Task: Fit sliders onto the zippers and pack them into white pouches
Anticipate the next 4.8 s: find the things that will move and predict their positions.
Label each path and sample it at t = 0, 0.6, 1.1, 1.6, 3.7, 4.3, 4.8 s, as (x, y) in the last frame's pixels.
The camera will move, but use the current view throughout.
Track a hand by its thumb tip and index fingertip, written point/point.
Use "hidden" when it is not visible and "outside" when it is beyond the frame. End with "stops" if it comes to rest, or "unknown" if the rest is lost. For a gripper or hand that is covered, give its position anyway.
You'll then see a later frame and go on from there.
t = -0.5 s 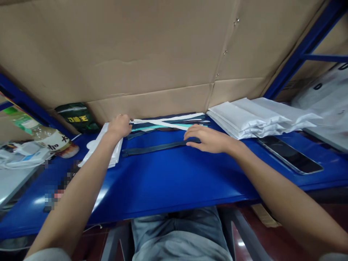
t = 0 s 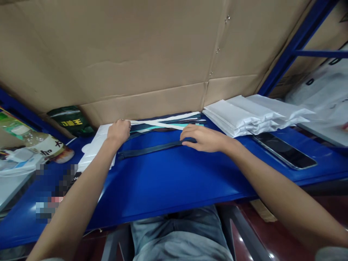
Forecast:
dark gray zipper: (160, 119) (165, 132) (169, 136) (153, 123) (164, 146) stops
left hand: (129, 128)/(130, 128) (173, 144)/(173, 146) (165, 141)/(168, 140) unknown
right hand: (185, 143)/(183, 144) (170, 149)/(173, 151) (177, 140)/(179, 143) (197, 123)/(195, 126) (204, 130)/(205, 122) (188, 143)/(186, 142) (182, 140)/(179, 134)

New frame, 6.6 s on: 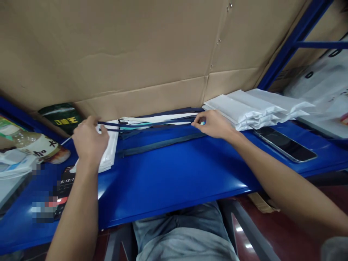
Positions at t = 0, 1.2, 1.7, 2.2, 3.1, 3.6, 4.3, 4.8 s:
navy zipper: (150, 125) (164, 133) (167, 142) stops
white zipper: (164, 121) (164, 121) (164, 121) (164, 124) (165, 129) (167, 129) (164, 132) (166, 136)
left hand: (108, 124)/(104, 118) (116, 145)/(111, 150) (123, 153)/(114, 158) unknown
right hand: (194, 123)/(194, 125) (220, 124)/(214, 124) (213, 130)/(214, 122) (197, 127)/(199, 120) (168, 148)/(167, 148) (179, 131)/(179, 135) (181, 135)/(180, 138) (182, 136)/(181, 135)

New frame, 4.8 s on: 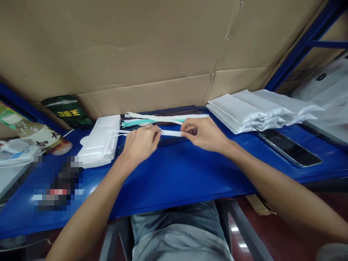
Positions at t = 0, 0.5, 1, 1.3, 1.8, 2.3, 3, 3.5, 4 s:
white zipper: (169, 133) (172, 135) (171, 140) stops
cream zipper: hidden (167, 119) (167, 119) (166, 119) (166, 119) (167, 118) (168, 118) (175, 127) (157, 119)
left hand: (160, 133)/(158, 136) (128, 144)/(122, 149) (132, 145)/(122, 152) unknown
right hand: (184, 133)/(183, 133) (222, 127)/(220, 124) (211, 129)/(216, 125) unknown

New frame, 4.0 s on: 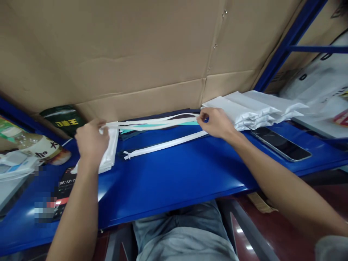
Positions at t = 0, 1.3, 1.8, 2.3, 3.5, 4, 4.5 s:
cream zipper: (155, 124) (170, 135) (171, 141) (171, 143) stops
right hand: (200, 117)/(200, 120) (225, 122)/(221, 119) (225, 127)/(218, 124) (209, 121)/(209, 115) (181, 140)/(176, 139) (179, 141)/(175, 138) (178, 138)/(174, 136)

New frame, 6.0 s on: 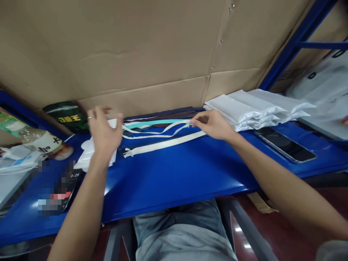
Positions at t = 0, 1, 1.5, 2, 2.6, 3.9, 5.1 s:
cream zipper: (158, 133) (170, 125) (169, 129) (172, 138) (173, 139) (170, 141) (175, 141)
left hand: (145, 116)/(139, 118) (162, 129)/(163, 131) unknown
right hand: (190, 122)/(191, 125) (187, 124)/(186, 120) (228, 114)/(223, 110) (210, 120)/(212, 116) (181, 134)/(178, 136) (202, 134)/(205, 136) (180, 140)/(175, 140)

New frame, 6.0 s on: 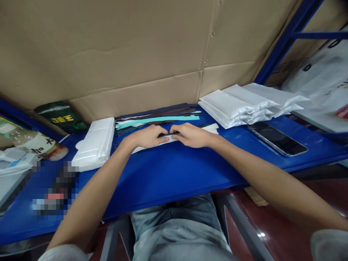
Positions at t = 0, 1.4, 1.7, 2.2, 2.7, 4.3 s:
cream zipper: (169, 139) (152, 118) (147, 119) (152, 120) (167, 140) hidden
bundle of zippers: (169, 138) (159, 131) (155, 129) (161, 128) (175, 140) hidden
white pouch: (96, 143) (96, 143) (96, 143) (92, 145) (137, 138) (145, 150)
left hand: (170, 140)/(164, 144) (152, 110)/(154, 107) (145, 111)/(148, 110) (87, 163)/(88, 157) (148, 143)/(150, 145) (178, 155)/(176, 143)
right hand: (174, 137)/(173, 138) (153, 123)/(152, 136) (150, 131)/(158, 139) (157, 132)/(167, 137) (178, 150)/(190, 154) unknown

